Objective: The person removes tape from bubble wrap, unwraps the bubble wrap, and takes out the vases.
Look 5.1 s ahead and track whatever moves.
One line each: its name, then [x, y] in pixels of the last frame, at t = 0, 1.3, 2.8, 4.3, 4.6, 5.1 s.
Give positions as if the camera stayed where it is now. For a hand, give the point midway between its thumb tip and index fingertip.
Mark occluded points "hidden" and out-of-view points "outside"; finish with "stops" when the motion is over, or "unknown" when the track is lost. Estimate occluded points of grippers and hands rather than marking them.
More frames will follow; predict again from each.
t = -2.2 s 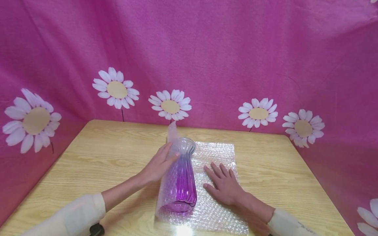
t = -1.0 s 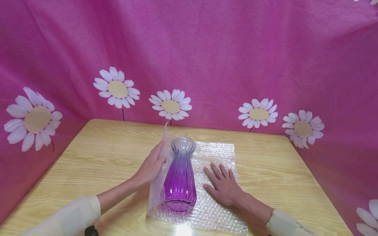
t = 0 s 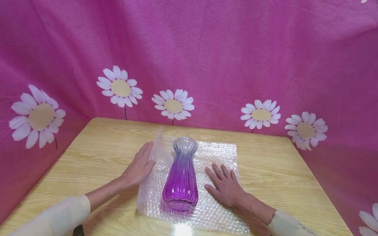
left hand: [157, 148] [156, 157] [177, 152] [192, 161] stops

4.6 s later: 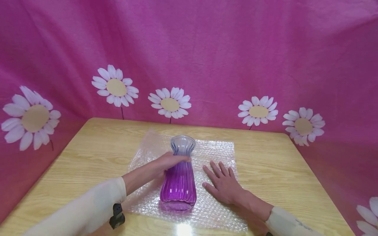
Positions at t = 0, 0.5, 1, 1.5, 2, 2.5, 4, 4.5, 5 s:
purple glass vase: [180, 175] [178, 175] [176, 175] [174, 165] [173, 149] [169, 138] [171, 123] [170, 119] [169, 119]
left hand: [189, 160] [188, 161] [186, 157] [184, 147] [182, 132] [179, 123] [177, 111] [176, 108] [174, 110]

